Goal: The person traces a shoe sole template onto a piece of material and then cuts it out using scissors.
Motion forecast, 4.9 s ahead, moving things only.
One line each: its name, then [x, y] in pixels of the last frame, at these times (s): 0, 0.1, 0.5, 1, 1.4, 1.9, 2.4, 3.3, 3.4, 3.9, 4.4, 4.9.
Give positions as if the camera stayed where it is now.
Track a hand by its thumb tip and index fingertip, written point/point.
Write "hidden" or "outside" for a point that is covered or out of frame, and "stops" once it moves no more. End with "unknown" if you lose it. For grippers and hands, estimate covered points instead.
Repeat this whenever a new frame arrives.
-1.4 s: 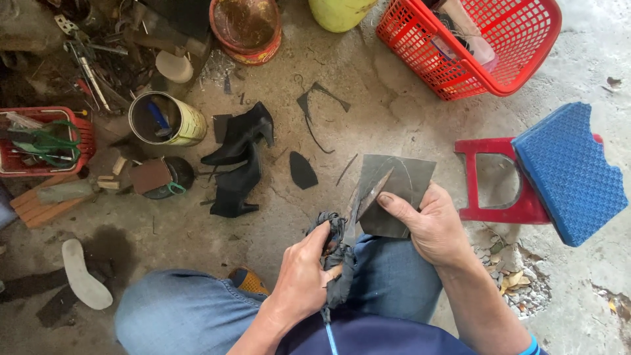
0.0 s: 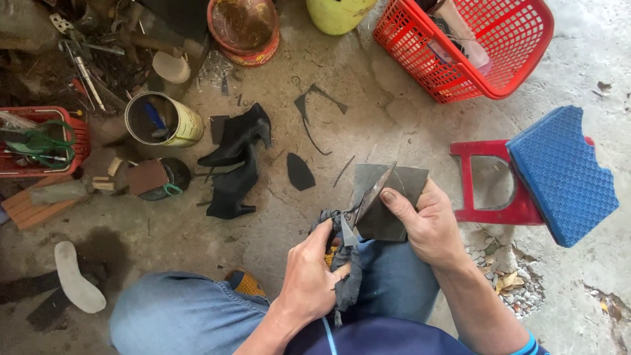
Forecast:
large scissors with cloth-wrapped handles: [350, 223] [349, 223] [349, 224] [344, 229] [335, 234] [333, 240] [323, 248] [330, 250] [331, 252] [313, 246] [296, 204] [341, 231]
dark grey rubber sheet with traced outline: [390, 200] [390, 200] [387, 202] [379, 212] [372, 220] [370, 223] [362, 232] [387, 227] [389, 232] [395, 240] [379, 198] [410, 179]
left hand: [350, 262]/[340, 239] [348, 262]/[337, 246] [351, 260]/[334, 248] [346, 265]/[339, 239] [335, 267]/[332, 233] [333, 268]/[328, 245] [324, 278]/[322, 249] [345, 272]/[338, 266] [341, 276]/[335, 271] [343, 261]/[338, 238] [337, 222]/[323, 203] [340, 271]/[334, 237]
right hand: [387, 193]/[384, 179] [384, 194]/[382, 178] [382, 193]/[377, 176] [374, 205]/[372, 197] [368, 217]/[363, 205] [365, 220]/[361, 212] [355, 229]/[346, 222] [387, 243]/[390, 223] [387, 247]/[393, 227] [408, 249]/[409, 227] [369, 226]/[367, 213] [392, 199]/[387, 207]

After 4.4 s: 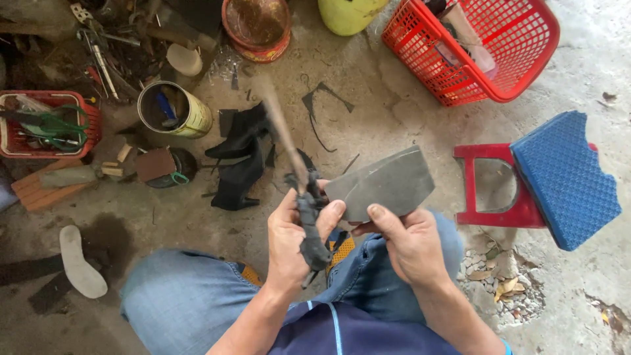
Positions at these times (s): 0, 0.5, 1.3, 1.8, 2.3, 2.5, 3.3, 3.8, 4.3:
large scissors with cloth-wrapped handles: [302, 187] [344, 219] [357, 215] [345, 221] [342, 224] [338, 225] [331, 228] [327, 233] [326, 238]
dark grey rubber sheet with traced outline: [383, 185] [413, 169] [415, 167] [413, 168] [405, 170] [403, 171] [382, 180] [368, 187] [366, 189]
left hand: [341, 207]/[328, 188] [341, 258]/[337, 224] [362, 248]/[348, 205] [342, 252]/[335, 219] [341, 254]/[329, 230] [334, 257]/[326, 227] [329, 266]/[321, 234] [328, 267]/[319, 235] [322, 270]/[314, 251]
right hand: [371, 214]/[370, 201] [396, 188]/[390, 195] [398, 185]/[393, 189] [392, 187]/[387, 197] [376, 191]/[372, 183] [376, 191]/[369, 187] [358, 200]/[355, 189] [358, 193]/[356, 182] [358, 195]/[357, 184]

